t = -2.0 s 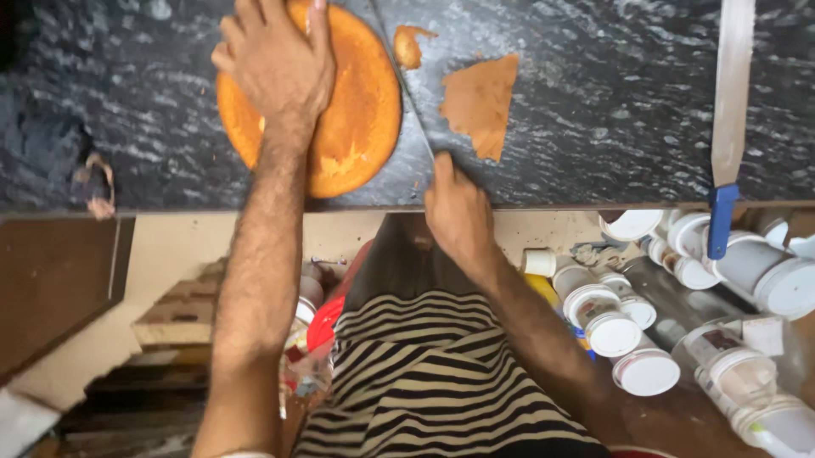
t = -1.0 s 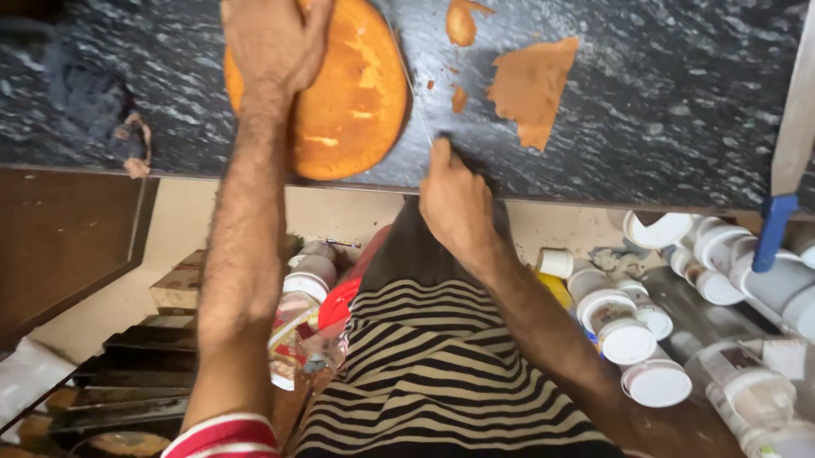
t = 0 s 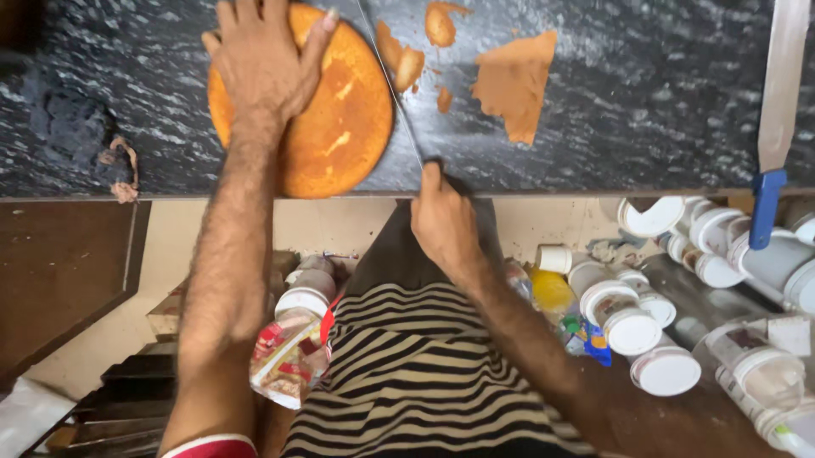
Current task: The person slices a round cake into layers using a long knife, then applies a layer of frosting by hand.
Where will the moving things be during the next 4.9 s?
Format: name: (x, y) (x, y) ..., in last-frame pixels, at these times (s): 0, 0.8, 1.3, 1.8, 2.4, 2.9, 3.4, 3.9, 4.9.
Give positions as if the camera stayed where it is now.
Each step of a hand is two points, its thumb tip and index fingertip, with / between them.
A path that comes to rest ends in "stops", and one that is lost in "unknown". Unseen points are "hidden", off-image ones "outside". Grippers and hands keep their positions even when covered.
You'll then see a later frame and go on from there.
round golden-brown cake: (301, 100) (296, 89) (269, 80) outside (105, 75) stops
long dark-handled knife: (399, 104) (414, 140) (510, 108) (639, 61) (463, 48) (555, 179) (591, 73) (367, 185) (405, 223)
rectangular metal baking tray: hidden hidden hidden hidden hidden hidden (233, 228) (308, 231) (232, 220)
large flat piece of cake crust: (514, 83) (514, 83) (514, 83) (514, 83) (514, 83) (514, 83) (413, 133) (219, 302) hidden
small cake trimmings: (418, 53) (418, 53) (418, 53) (418, 53) (418, 53) (418, 53) (418, 53) (174, 306) hidden
left hand: (325, 19)/outside outside/(232, 4) (342, 122)/(271, 60) outside (201, 243)/(195, 247) (148, 127)/(159, 136) (223, 257)/(228, 252) (279, 283)/(287, 277) (204, 229)/(219, 222)
right hand: (426, 208)/(434, 188) (433, 228)/(443, 212) (536, 205)/(544, 189) (619, 136)/(629, 127) (501, 141)/(502, 115) (522, 218)/(548, 201) (587, 168)/(597, 140) (435, 218)/(418, 206) (467, 273)/(437, 249)

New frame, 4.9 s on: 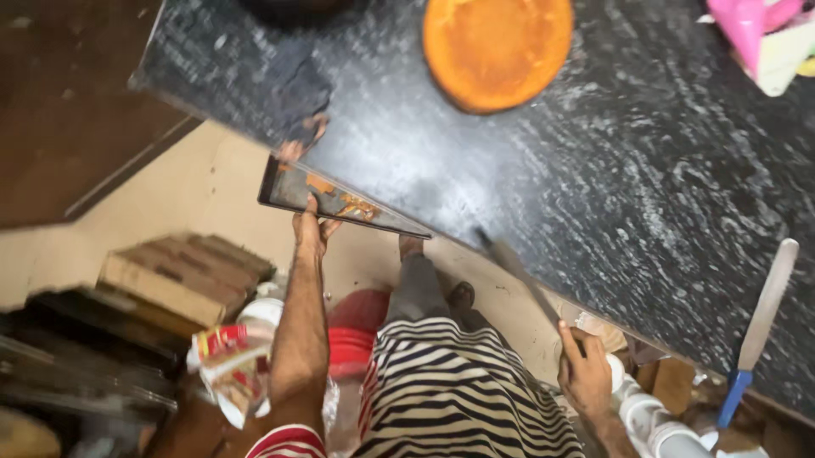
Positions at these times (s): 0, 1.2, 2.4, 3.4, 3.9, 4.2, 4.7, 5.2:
round golden-brown cake: (498, 43) (651, 227) (674, 289) (657, 278) (626, 249) (628, 244) (628, 248) (644, 245)
long dark-handled knife: (528, 286) (611, 304) (575, 294) (541, 297) (527, 285) (520, 288) (506, 265) (535, 364)
left hand: (310, 195)/(317, 195) (565, 226)/(539, 168) (625, 264)/(632, 214) (597, 228)/(590, 181) (544, 194)/(539, 163) (545, 190)/(538, 158) (543, 190)/(540, 158) (564, 195)/(531, 153)
right hand: (565, 351)/(558, 320) (564, 367)/(585, 353) (565, 339)/(553, 336) (547, 317)/(537, 321) (532, 303)/(523, 307) (522, 310)/(512, 313) (512, 288)/(503, 289) (552, 454)/(545, 437)

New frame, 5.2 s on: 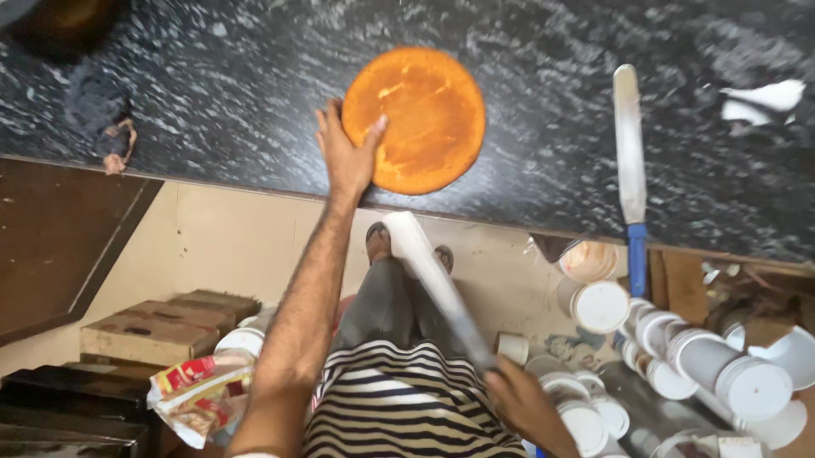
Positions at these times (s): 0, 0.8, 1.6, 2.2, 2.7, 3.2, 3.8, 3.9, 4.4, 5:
round golden-brown cake: (414, 120) (225, 91) (264, 113) stops
pale cut cake layer: hidden (412, 126) (392, 146) (419, 136) stops
long dark-handled knife: (443, 293) (545, 154) (580, 135) stops
blue-handled palette knife: (630, 181) (630, 181) outside outside outside outside outside (785, 222) (717, 166) (692, 218)
left hand: (377, 119)/(330, 96) (195, 99)/(137, 104) (446, 138)/(400, 88) (514, 247)/(484, 225) (512, 217)/(492, 194) (497, 190)/(492, 184) (510, 200)/(502, 194) (514, 200)/(506, 193) (527, 196)/(518, 186) (524, 195)/(514, 186)
right hand: (485, 376)/(482, 363) (525, 230)/(540, 217) (775, 255)/(797, 243) (808, 108)/outside outside (808, 208)/outside (796, 236)/outside (772, 283)/(792, 251) (697, 213)/(721, 202) (645, 265)/(669, 237)

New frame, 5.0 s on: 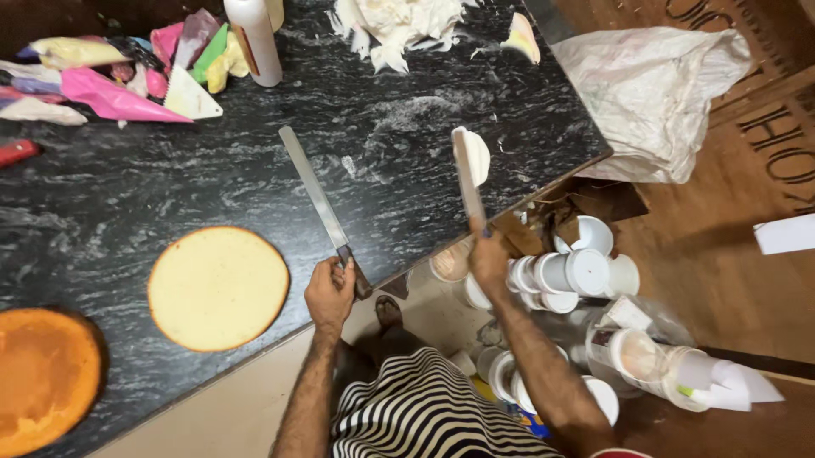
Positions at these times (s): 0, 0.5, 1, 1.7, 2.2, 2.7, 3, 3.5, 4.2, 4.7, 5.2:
pale cut cake layer: (218, 289) (218, 289) (224, 281) (296, 227) stops
blue-handled palette knife: (471, 197) (463, 238) (489, 217) (280, 307) (322, 254) (287, 315) (345, 232) (362, 262) (331, 236) (329, 340) (350, 275)
left hand: (351, 265)/(339, 263) (343, 262)/(334, 261) (274, 254)/(235, 238) (201, 338)/(194, 312) (195, 345)/(190, 314) (183, 348)/(197, 305) (195, 335)/(202, 302) (205, 328)/(206, 300) (205, 330)/(202, 305) (199, 333)/(200, 305) (83, 403)/(34, 440)
right hand: (471, 245)/(470, 217) (481, 262)/(474, 264) (504, 248)/(496, 230) (327, 332)/(310, 310) (343, 287)/(335, 262) (341, 336)/(323, 316) (373, 269)/(363, 246) (394, 298)/(379, 276) (356, 277)/(345, 254) (375, 354)/(353, 335) (392, 309)/(374, 288)

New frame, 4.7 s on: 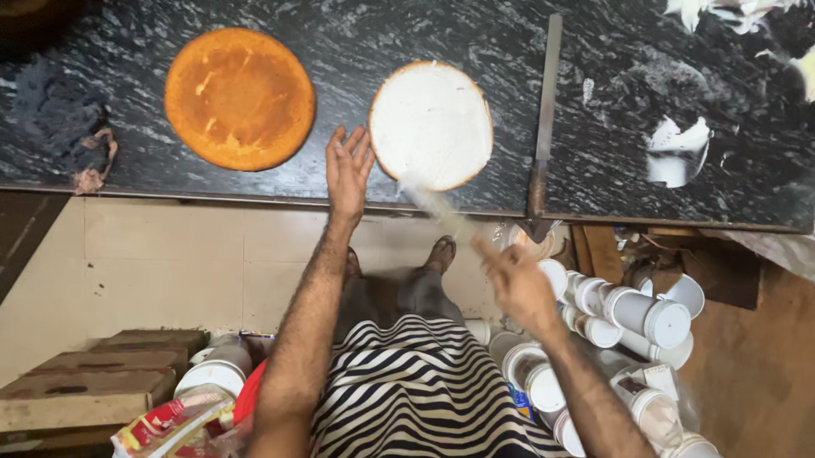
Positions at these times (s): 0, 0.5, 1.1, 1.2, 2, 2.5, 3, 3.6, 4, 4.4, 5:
round golden-brown cake: (239, 98) (239, 98) (267, 98) (274, 96) (453, 150) (431, 153) (418, 139) (413, 121) (386, 114) (349, 101) (326, 108)
blue-handled palette knife: (452, 223) (492, 183) (621, 161) (625, 148) (624, 186) stops
left hand: (336, 148)/(341, 127) (212, 142)/(158, 144) (234, 104)/(208, 91) (237, 93)/(208, 75) (404, 174)/(388, 149) (347, 177)/(328, 163) (397, 175)/(358, 144) (389, 153)/(348, 140) (354, 138)/(311, 131) (311, 128)/(263, 127) (301, 143)/(260, 132)
right hand: (485, 258)/(476, 230) (510, 234)/(509, 206) (609, 213)/(614, 190) (620, 190)/(630, 166) (501, 145)/(506, 123) (450, 165)/(471, 119) (418, 159)/(441, 112) (483, 126)/(499, 102) (437, 119)/(460, 90) (407, 130)/(428, 98) (390, 110)/(415, 74)

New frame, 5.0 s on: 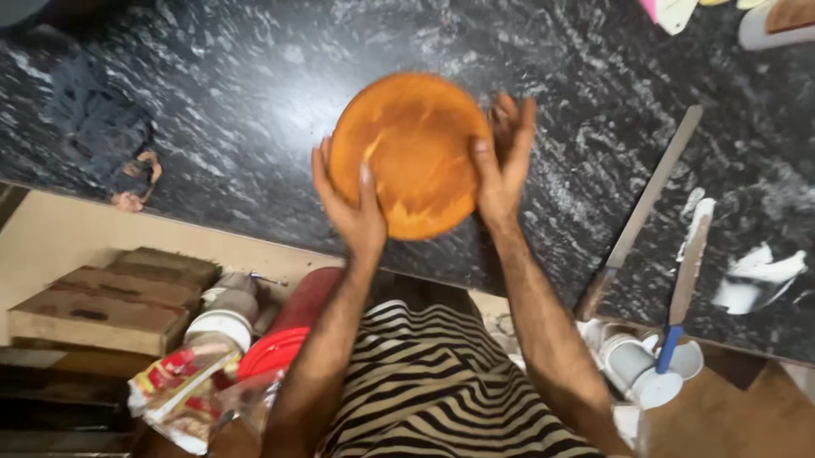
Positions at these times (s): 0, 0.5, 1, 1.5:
round golden-brown cake: (410, 155) (424, 177) (430, 168) (414, 163)
left hand: (366, 173)/(322, 149) (418, 132)/(385, 93) (465, 173)/(436, 119) (463, 178)/(430, 117)
right hand: (478, 158)/(521, 120) (533, 209)/(576, 164) (559, 206)/(607, 182) (538, 199)/(578, 170)

